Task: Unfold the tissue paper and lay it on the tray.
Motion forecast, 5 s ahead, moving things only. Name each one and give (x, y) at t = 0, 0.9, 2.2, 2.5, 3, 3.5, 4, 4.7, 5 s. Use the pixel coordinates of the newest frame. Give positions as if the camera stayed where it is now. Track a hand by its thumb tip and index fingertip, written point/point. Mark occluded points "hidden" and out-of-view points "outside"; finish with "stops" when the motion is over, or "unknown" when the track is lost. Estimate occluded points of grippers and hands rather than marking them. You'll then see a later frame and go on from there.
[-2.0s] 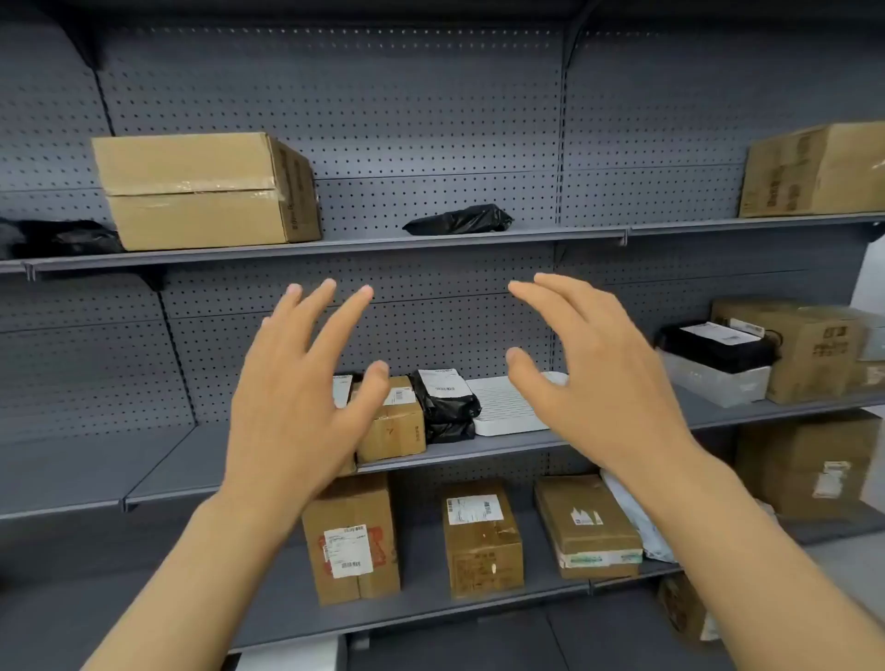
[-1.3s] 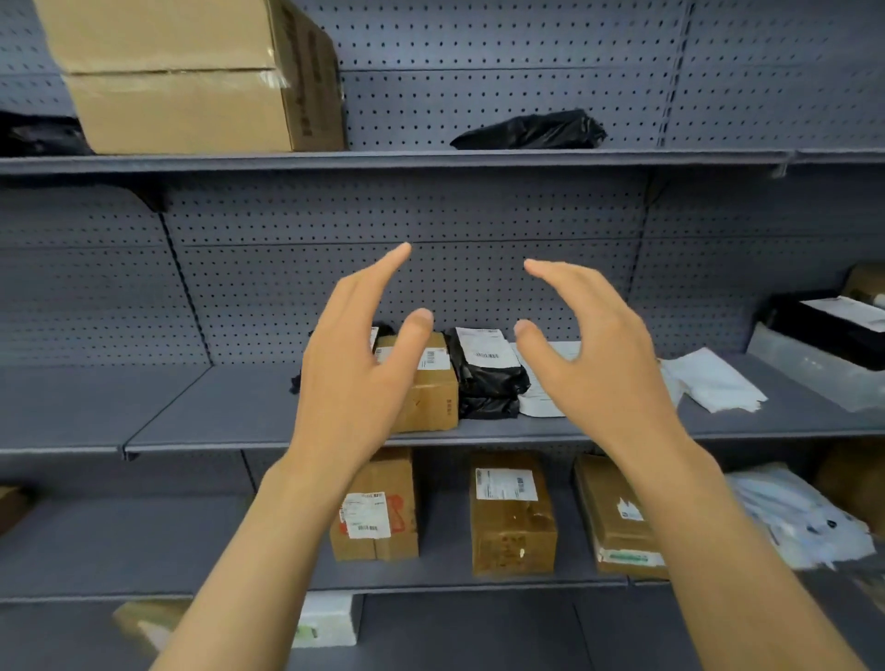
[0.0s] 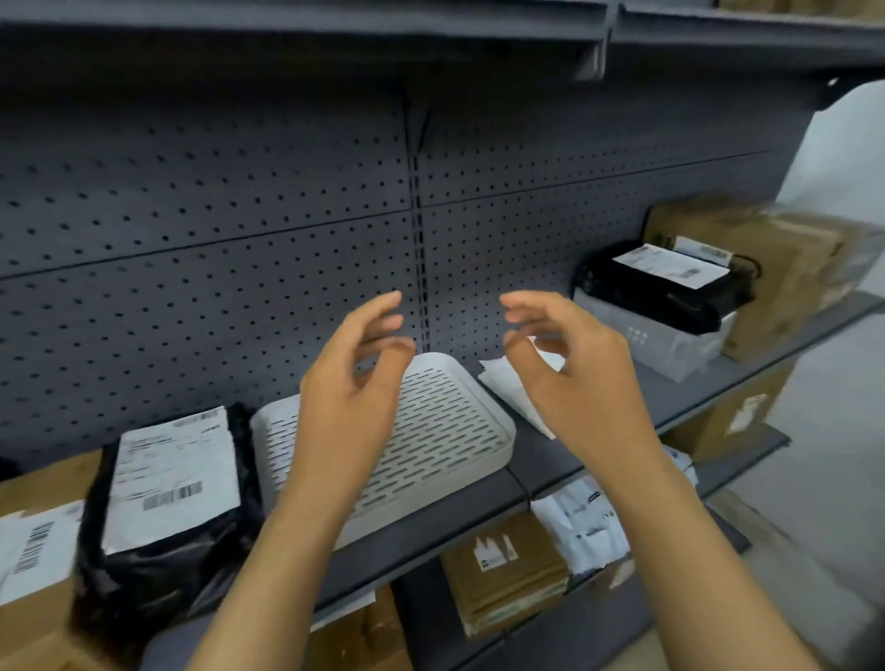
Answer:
white tissue paper sheet: (517, 380) (527, 368) (465, 359) (442, 323) (385, 372) (396, 447) (409, 461) (393, 462) (439, 414)
left hand: (401, 336)/(403, 292) (507, 389)/(518, 377) (460, 248)/(461, 250) (421, 234)/(428, 236) (270, 250)/(236, 183) (274, 361)/(268, 328) (323, 387)/(312, 361) (374, 409)/(353, 388) (314, 404)/(322, 381)
right hand: (513, 334)/(501, 300) (525, 390)/(535, 379) (458, 303)/(497, 218) (446, 311)/(478, 228) (488, 303)/(482, 295) (438, 331)/(453, 343) (440, 362)/(446, 332) (405, 408)/(394, 379) (328, 413)/(318, 378)

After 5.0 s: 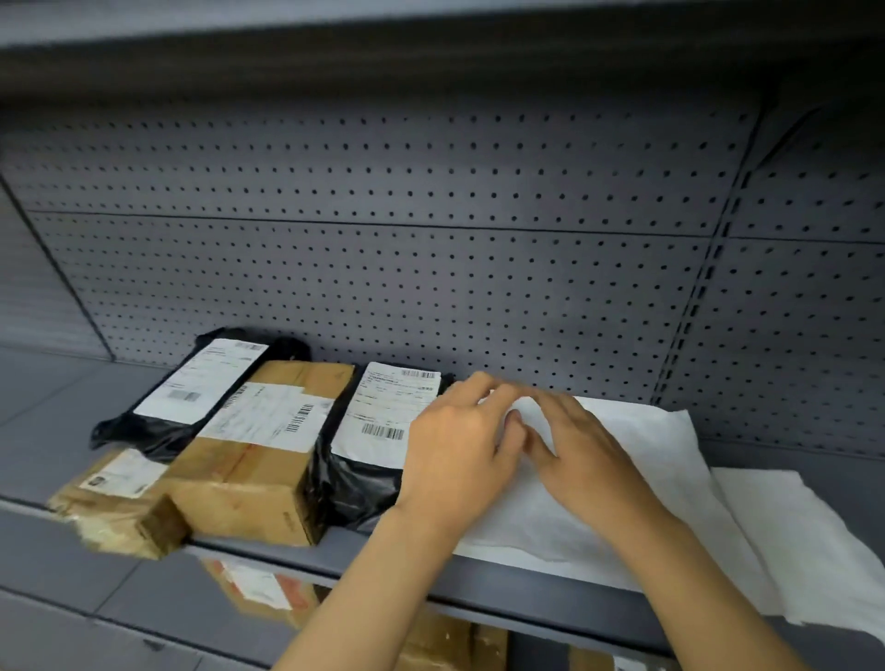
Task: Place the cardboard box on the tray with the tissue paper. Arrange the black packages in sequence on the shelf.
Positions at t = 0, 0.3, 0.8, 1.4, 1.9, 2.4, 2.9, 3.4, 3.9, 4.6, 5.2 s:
brown cardboard box with label: (263, 445) (263, 445) (263, 445) (269, 445) (279, 436) (269, 425) (268, 368) (490, 369) (598, 417) (574, 452) (603, 454)
left hand: (511, 416)/(528, 396) (288, 373)/(308, 338) (153, 407)/(187, 393) (150, 407)/(185, 394) (182, 409)/(192, 392) (145, 407)/(165, 422) (98, 361)/(134, 357) (365, 344)/(384, 320) (521, 395)/(547, 382) (481, 410)/(497, 394) (351, 394)/(335, 377)
right hand: (520, 427)/(524, 387) (410, 408)/(421, 373) (279, 432)/(292, 408) (261, 444)/(297, 439) (261, 468)/(296, 465) (226, 470)/(264, 455) (240, 416)/(251, 425) (529, 403)/(535, 414) (704, 453)/(703, 456) (645, 446)/(662, 422) (406, 410)/(431, 374)

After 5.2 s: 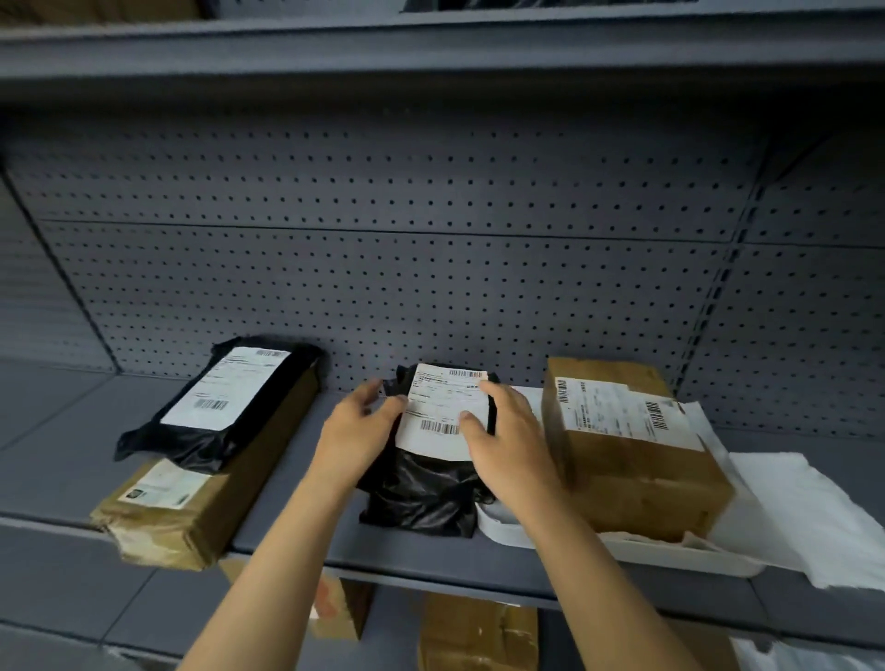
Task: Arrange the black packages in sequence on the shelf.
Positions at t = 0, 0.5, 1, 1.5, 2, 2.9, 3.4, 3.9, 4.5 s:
small black package with label: (440, 426) (428, 430) (351, 380) (30, 377) outside outside outside stops
black package with label: (224, 394) (224, 394) (224, 394) (224, 394) (224, 394) (224, 394) (224, 394) (224, 394) (243, 405)
left hand: (407, 396)/(382, 381) (414, 412)/(418, 410) (338, 378)/(350, 370) (28, 368)/(54, 355) outside outside outside (124, 341)/(144, 321) (197, 378)/(208, 358)
right hand: (464, 409)/(479, 375) (475, 425)/(477, 399) (402, 374)/(407, 341) (102, 372)/(100, 334) outside outside outside (126, 345)/(116, 327) (236, 393)/(252, 384)

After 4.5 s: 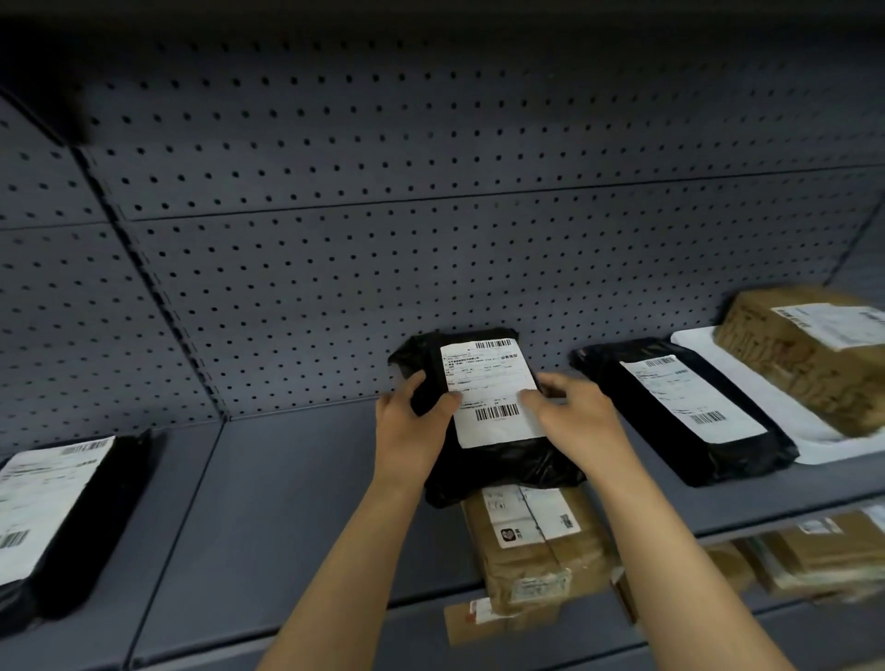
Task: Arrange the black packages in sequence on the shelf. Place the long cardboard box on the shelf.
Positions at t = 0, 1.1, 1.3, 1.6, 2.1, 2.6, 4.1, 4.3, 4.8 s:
black package with label: (488, 408) outside outside (5, 517) (18, 522) stops
long cardboard box: (532, 526) (532, 526) (532, 526) (532, 526) (532, 526) (511, 474) outside outside outside
left hand: (456, 388)/(421, 365) outside outside outside (239, 376)/(244, 350) (472, 386)/(461, 368) outside outside outside
right hand: (526, 392)/(521, 379) (23, 461)/(6, 446) (7, 510)/outside (44, 483)/(75, 449) (291, 386)/(309, 345) (504, 397)/(501, 366) outside outside outside

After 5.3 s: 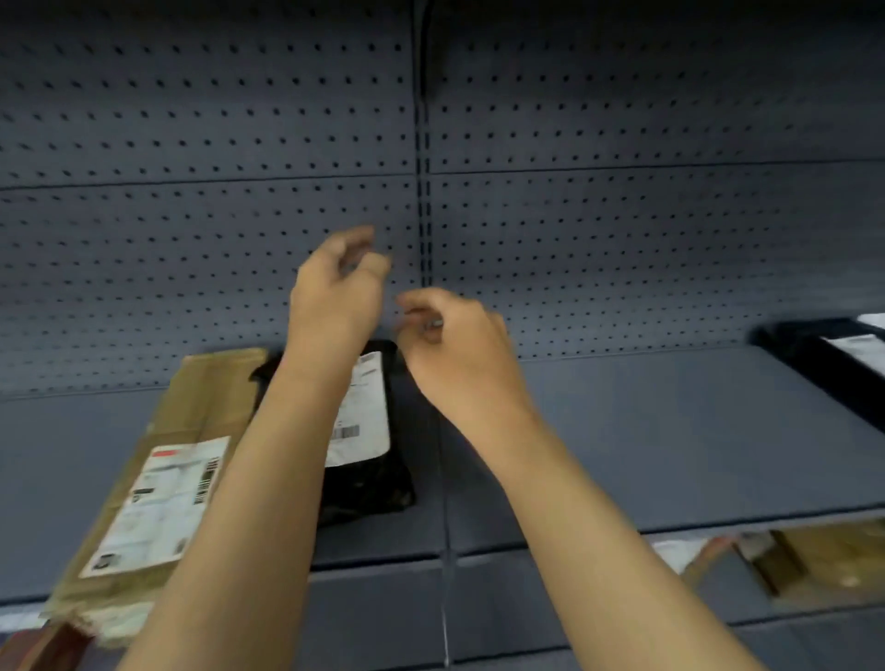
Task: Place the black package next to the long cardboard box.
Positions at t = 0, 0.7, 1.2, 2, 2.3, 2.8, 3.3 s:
flat black package with label: (837, 362) (837, 362) (856, 401) (848, 387) (800, 378) (541, 345) (245, 377)
left hand: (374, 251)/(373, 222) (842, 318)/(822, 297) outside/(827, 328) outside (870, 359)/(795, 316) (551, 327)/(567, 300) (187, 359)/(209, 343)
right hand: (411, 326)/(392, 297) outside outside outside outside (615, 312)/(606, 281) (299, 342)/(290, 303)

